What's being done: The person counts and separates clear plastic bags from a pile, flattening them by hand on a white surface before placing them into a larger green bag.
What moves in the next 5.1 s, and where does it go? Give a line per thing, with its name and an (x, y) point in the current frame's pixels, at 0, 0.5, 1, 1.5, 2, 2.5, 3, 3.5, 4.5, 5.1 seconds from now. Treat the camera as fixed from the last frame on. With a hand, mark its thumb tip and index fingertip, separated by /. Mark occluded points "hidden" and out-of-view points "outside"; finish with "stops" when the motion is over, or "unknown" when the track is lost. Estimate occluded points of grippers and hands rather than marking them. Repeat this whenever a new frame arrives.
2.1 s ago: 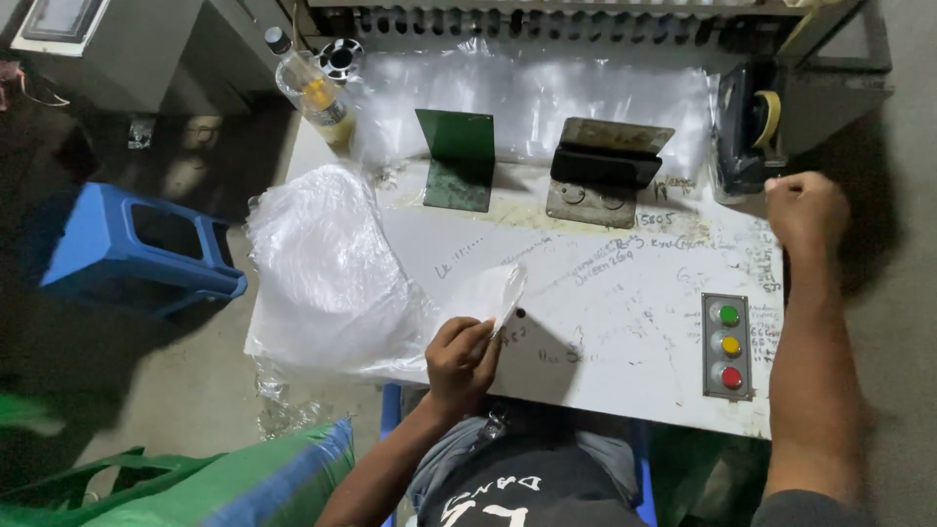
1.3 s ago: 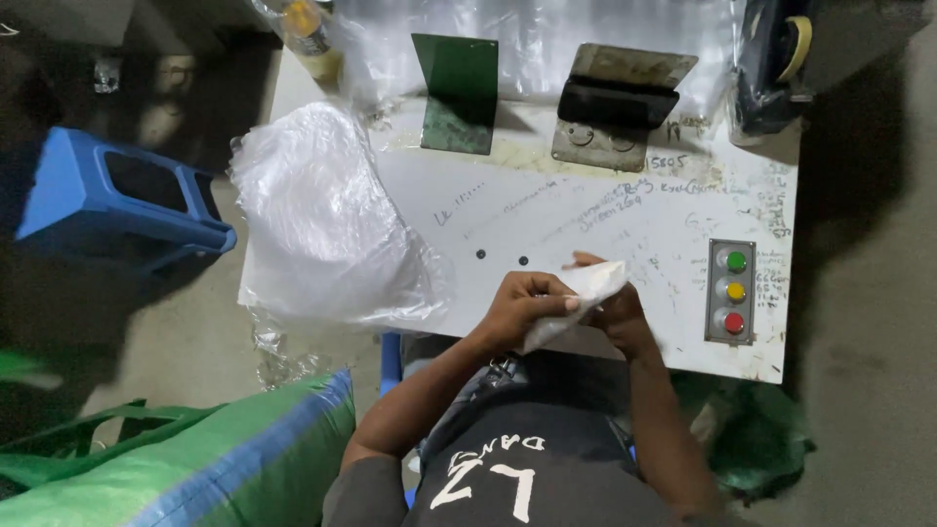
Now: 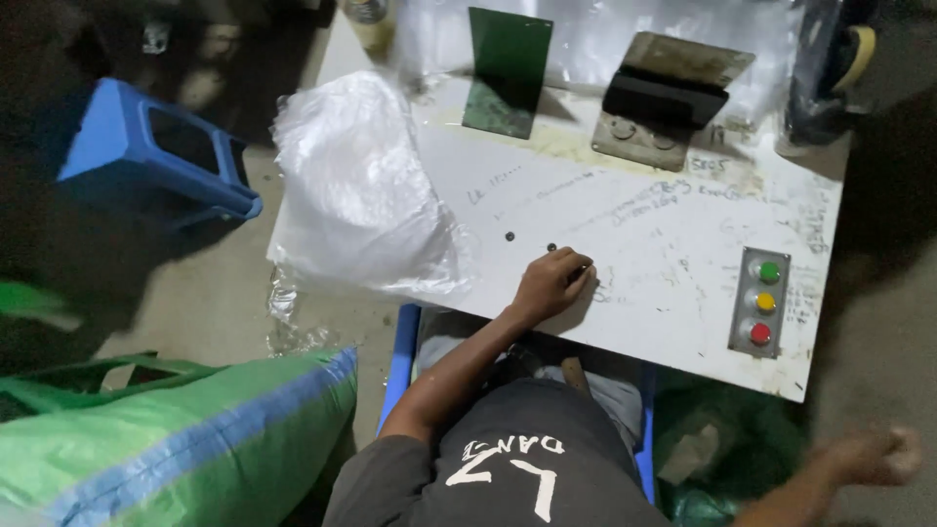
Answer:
stack of clear plastic bags: (461, 32) (461, 32) (461, 32) outside outside (566, 286) (549, 273) (558, 271) (577, 264) (545, 285)
stack of clear plastic bags: (688, 29) (688, 29) (688, 29) (671, 38) (758, 128) (734, 239) stops
left hand: (589, 271)/(589, 266) (431, 122)/(440, 115) (391, 29)/(426, 81) outside/(457, 17) outside (552, 233)/(552, 218) (549, 240)/(532, 244) (528, 266)/(532, 269) (515, 252)/(480, 252) (485, 258)/(481, 234)
right hand: (890, 438)/(895, 447) (733, 190)/(761, 176) (795, 52)/(781, 90) (711, 74)/(728, 80) (799, 175)/(785, 156) (642, 277)/(607, 249) (602, 235)/(587, 243) (608, 315)/(572, 275) (602, 302)/(596, 281) (567, 324)/(571, 296)

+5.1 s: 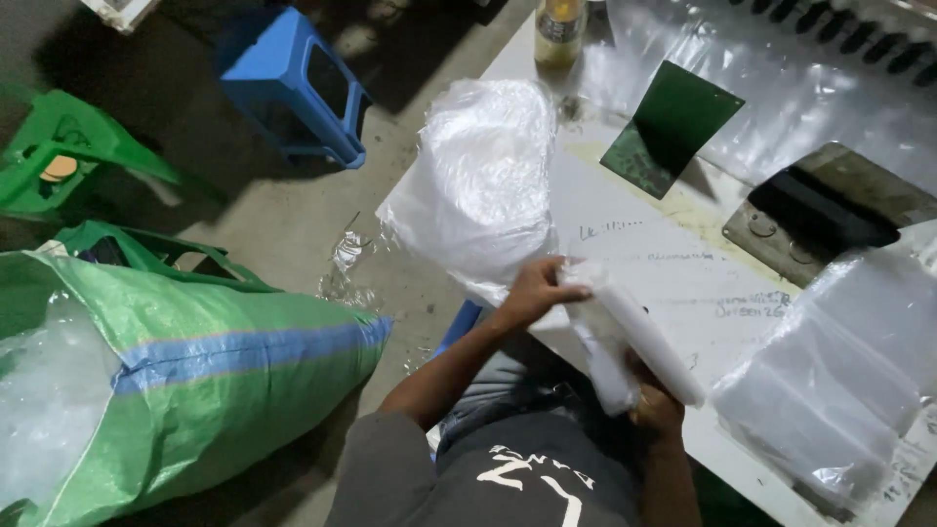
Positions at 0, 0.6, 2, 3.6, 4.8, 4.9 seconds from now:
stack of clear plastic bags: (627, 334) (631, 362) (646, 345) (631, 303) (644, 279) (642, 279)
left hand: (584, 286)/(584, 262) (523, 230)/(524, 230) (620, 312)/(621, 298) (648, 304)/(652, 258) (604, 265)/(604, 235) (598, 270)/(598, 240)
right hand: (621, 378)/(635, 353) (645, 372)/(653, 366) (672, 366)/(676, 356) (685, 289)/(661, 281) (902, 344)/outside (863, 343)/outside

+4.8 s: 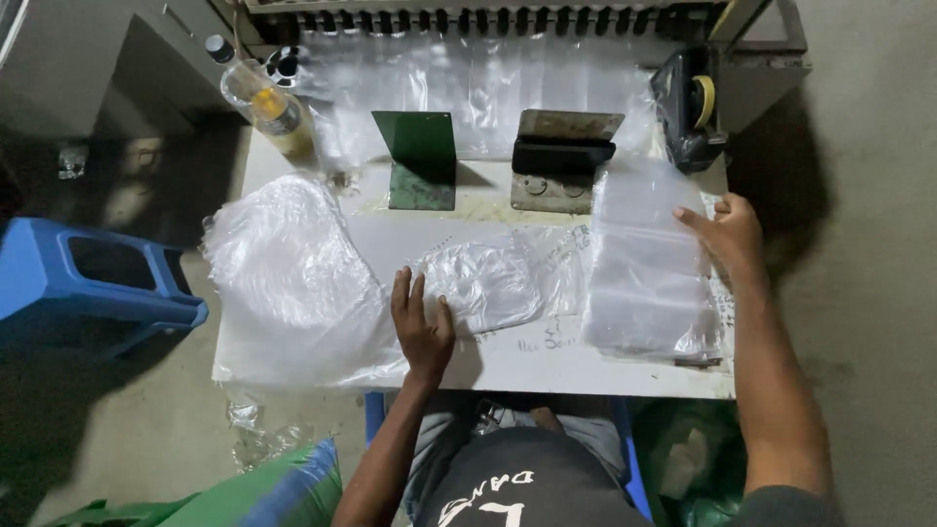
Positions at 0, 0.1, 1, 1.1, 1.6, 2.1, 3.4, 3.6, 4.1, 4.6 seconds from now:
stack of clear plastic bags: (480, 285) (479, 287) (484, 286) (484, 286) (484, 286) (484, 286) (484, 291) (494, 289) (507, 320) (517, 345)
stack of clear plastic bags: (651, 263) (650, 263) (560, 444) (558, 456) (538, 471) (524, 329) (493, 282) (499, 285) hidden hidden
left hand: (441, 297)/(422, 275) (438, 304)/(420, 283) (521, 436)/(535, 447) (513, 442)/(530, 452) (529, 455)/(558, 424) (463, 365)/(447, 302) (479, 288)/(450, 253) (474, 289)/(438, 256) (472, 333)/(459, 302) (285, 333)/(289, 344)
right hand: (675, 216)/(724, 198) (654, 231)/(707, 205) (619, 433)/(581, 356) (573, 456)/(513, 410) (548, 438)/(511, 425) (580, 324)/(577, 324) (511, 274)/(547, 239) (520, 276)/(540, 259) (519, 343)/(518, 324) (511, 356)/(509, 328)

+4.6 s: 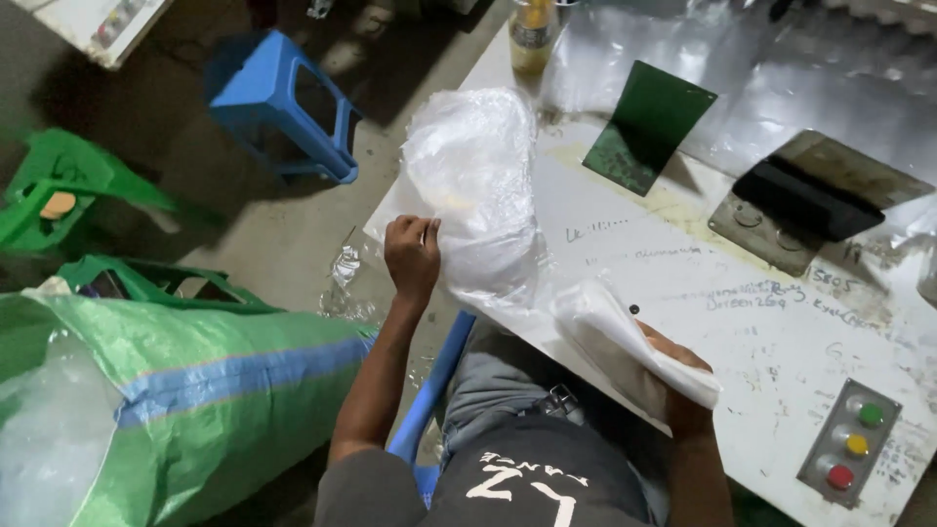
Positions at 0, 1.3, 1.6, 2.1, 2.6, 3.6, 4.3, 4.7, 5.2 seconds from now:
stack of clear plastic bags: (632, 348) (731, 375) (708, 349) (693, 370) (681, 329) (689, 324) (654, 362) (637, 396) (629, 407)
left hand: (438, 217)/(436, 228) (633, 303)/(626, 299) (645, 331)/(634, 333) (638, 324)/(675, 320) (714, 366)/(718, 354) (658, 303)/(677, 258) (648, 328)/(657, 307) (658, 348)/(658, 320) (643, 359)/(626, 357)
right hand: (622, 354)/(634, 329) (728, 409)/(732, 397) (673, 384)/(682, 373) (678, 378)/(694, 358) (684, 354)/(700, 348) (602, 283)/(620, 248) (669, 353)/(680, 338) (684, 360)/(695, 346) (687, 372)/(680, 372)

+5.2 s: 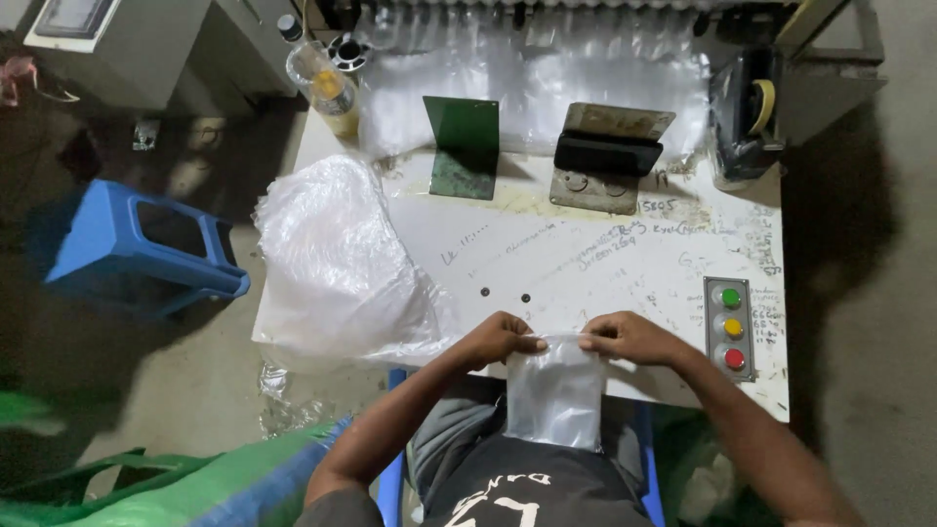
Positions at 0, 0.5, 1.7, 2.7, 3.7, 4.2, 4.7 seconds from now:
stack of clear plastic bags: (555, 391) (491, 280) (580, 332) (709, 489) hidden hidden hidden
stack of clear plastic bags: (439, 88) (439, 88) (439, 88) (439, 88) (439, 88) (441, 90) (350, 76)
stack of clear plastic bags: (615, 85) (615, 85) (615, 85) (615, 85) (615, 85) (601, 99) (680, 174)
left hand: (544, 344)/(532, 349) (505, 309)/(500, 297) (576, 328)/(577, 328) (570, 326)/(571, 321) (344, 111)/(386, 148) (409, 75)/(410, 91) (337, 144)/(357, 125)
right hand: (585, 337)/(582, 339) (771, 124)/(758, 142) (590, 334)/(586, 292) (724, 479)/(724, 474) (689, 106)/(694, 127) (636, 124)/(650, 119) (712, 228)/(699, 205)

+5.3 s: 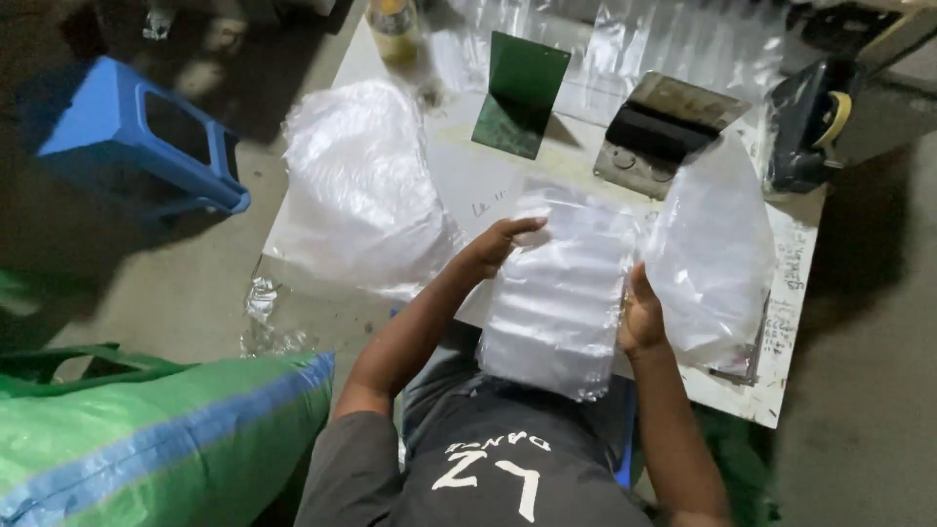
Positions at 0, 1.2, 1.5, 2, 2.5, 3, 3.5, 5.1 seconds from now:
stack of clear plastic bags: (556, 293) (555, 261) (543, 282) (553, 291) (557, 295) (537, 314) (547, 335) (601, 288)
left hand: (540, 227)/(544, 234) (511, 278)/(509, 282) (517, 253)/(514, 238) (529, 267)/(530, 265) (370, 225)/(359, 220) (362, 224)/(350, 230) (370, 226)/(367, 231) (514, 276)/(527, 250)
right hand: (632, 276)/(608, 253) (587, 310)/(604, 288) (557, 315)/(554, 272) (565, 312)/(564, 299) (563, 316)/(566, 283) (554, 334)/(552, 301) (561, 337)/(561, 315) (614, 318)/(616, 278)

